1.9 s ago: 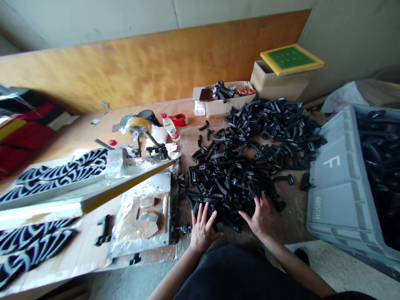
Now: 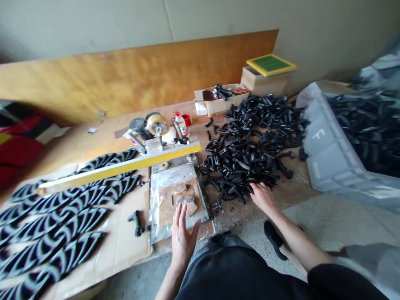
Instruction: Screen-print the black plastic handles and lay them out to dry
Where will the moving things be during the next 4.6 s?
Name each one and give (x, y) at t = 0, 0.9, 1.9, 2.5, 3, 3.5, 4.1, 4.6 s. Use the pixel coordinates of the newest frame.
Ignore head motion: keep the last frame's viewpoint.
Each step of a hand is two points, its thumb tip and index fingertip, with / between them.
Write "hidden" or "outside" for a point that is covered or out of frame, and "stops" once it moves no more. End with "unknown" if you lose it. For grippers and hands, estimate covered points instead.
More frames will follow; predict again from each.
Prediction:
aluminium screen-printing frame: (128, 165) (128, 165) (161, 201) (168, 199) (172, 199) (159, 200) (160, 156) (160, 156)
ink-covered squeegee: (154, 147) (154, 147) (154, 147) (165, 198) (167, 204) (165, 167) stops
black plastic handle: (251, 189) (174, 195) hidden hidden hidden hidden (150, 217) (127, 224)
left hand: (196, 221)/(185, 205) (141, 229)/(133, 219) (140, 208)/(146, 200) (155, 210)/(155, 202) (155, 210)/(155, 203) (122, 202)/(139, 198) (155, 213)/(169, 215) (133, 225)/(131, 233)
right hand: (254, 193)/(250, 186) (179, 193)/(184, 194) (192, 165)/(192, 160) (171, 193)/(171, 195) (174, 202)/(169, 205) (178, 153)/(180, 147) (166, 210)/(170, 212) (208, 182)/(206, 176)

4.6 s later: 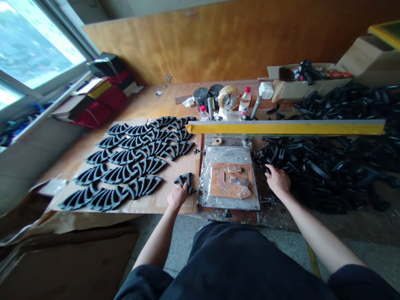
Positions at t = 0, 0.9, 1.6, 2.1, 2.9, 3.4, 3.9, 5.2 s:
aluminium screen-printing frame: (275, 127) (242, 177) (238, 176) (239, 176) (273, 128) (273, 128) (273, 128) (276, 133)
ink-covered squeegee: (232, 144) (232, 144) (233, 184) (231, 170) hidden hidden hidden (234, 119)
black plastic handle: (267, 170) hidden hidden hidden (221, 179) (170, 189) (177, 185) (177, 185)
left hand: (187, 184)/(183, 189) (209, 175)/(209, 168) (212, 181)/(210, 174) (212, 180)/(209, 173) (227, 181)/(233, 186) (179, 187)/(179, 196) (188, 166)/(188, 172) (196, 132)/(209, 139)
right hand: (267, 174)/(264, 167) (266, 161)/(264, 159) (239, 183)/(235, 185) (232, 173)/(228, 167) (227, 181)/(230, 181) (272, 173)/(265, 168) (241, 172)/(250, 172) (223, 193)/(220, 179)

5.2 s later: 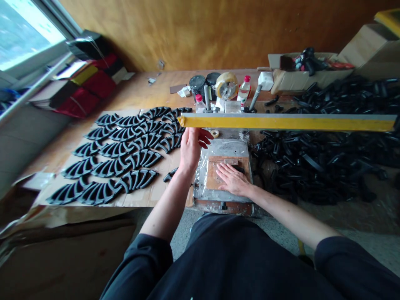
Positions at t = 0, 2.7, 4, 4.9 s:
aluminium screen-printing frame: (278, 122) (269, 116) (242, 170) (235, 168)
ink-covered squeegee: (233, 107) (233, 107) (233, 107) (230, 173)
left hand: (192, 121)/(206, 129) (224, 166)/(223, 164) (202, 163)/(207, 160) (209, 174)/(207, 168)
right hand: (219, 186)/(216, 172) (227, 174)/(230, 172) (272, 148)/(269, 145) (237, 171)/(232, 174)

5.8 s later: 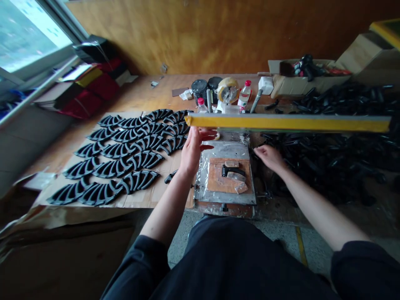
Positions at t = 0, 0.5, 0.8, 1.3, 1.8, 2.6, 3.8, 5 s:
aluminium screen-printing frame: (278, 123) (273, 119) (273, 119) (273, 119) (242, 171) (236, 170) (271, 122) (271, 122)
ink-covered squeegee: hidden hidden hidden hidden (229, 141) (229, 171) hidden hidden
black plastic handle: (233, 171) (200, 182) (162, 191) (165, 188) (168, 184) stops
black plastic handle: hidden hidden (269, 169) (228, 171) hidden hidden (213, 180) (158, 190)
left hand: (193, 127)/(207, 128) (201, 179)/(205, 183) (171, 186)/(174, 194) (187, 139)/(192, 146) (206, 168)/(208, 163) (210, 177)/(208, 171) (222, 177)/(229, 183) (189, 187)/(179, 180)
right hand: (248, 157)/(252, 158) (237, 176)/(237, 178) (264, 178)/(264, 172) (229, 171)/(226, 170) (269, 156)/(266, 155) (235, 171)/(229, 173) (224, 178)/(226, 180) (240, 169)/(234, 167)

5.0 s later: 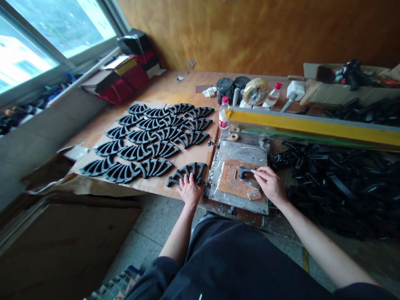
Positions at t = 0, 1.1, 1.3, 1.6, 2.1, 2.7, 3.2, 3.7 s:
aluminium screen-printing frame: (306, 128) (306, 128) (306, 128) (306, 128) (318, 134) (253, 177) (252, 177) (258, 181)
ink-covered squeegee: hidden (260, 115) (260, 115) (260, 115) (260, 115) (251, 149) (251, 175) (257, 144)
black plastic handle: (201, 172) (204, 153) stops
black plastic handle: (194, 170) (199, 153) stops
black plastic handle: (187, 172) (190, 153) (190, 152) (191, 151) (192, 153) stops
black plastic handle: (180, 175) (184, 155) (184, 153) (184, 152) (186, 153) stops
black plastic handle: (173, 180) (175, 158) (175, 157) (176, 155) (182, 157) stops
left hand: (201, 183)/(192, 174) (197, 162)/(197, 161) (197, 161)/(196, 159) (198, 163)/(192, 154) (218, 121)/(227, 122) (226, 177)/(222, 167) (225, 176)/(222, 168) (223, 166)/(224, 162)
right hand: (258, 176)/(251, 172) (194, 160)/(195, 159) (194, 159)/(195, 157) (243, 159)/(247, 150) unknown

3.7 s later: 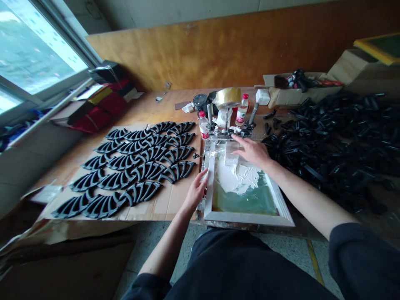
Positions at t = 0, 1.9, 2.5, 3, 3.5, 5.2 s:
aluminium screen-printing frame: (243, 183) (245, 181) (239, 180) (240, 180) (276, 135) (252, 169)
ink-covered squeegee: (233, 152) (233, 152) (232, 187) (231, 174) hidden (233, 139)
left hand: (207, 176)/(209, 172) (205, 172)/(210, 170) (212, 184)/(209, 177) (213, 184)/(209, 175) (197, 142)/(205, 138) (199, 157)/(209, 156)
right hand: (238, 150)/(237, 136) (266, 157)/(263, 152) (241, 185)/(237, 189) (233, 177)/(229, 171) (257, 159)/(259, 160) unknown

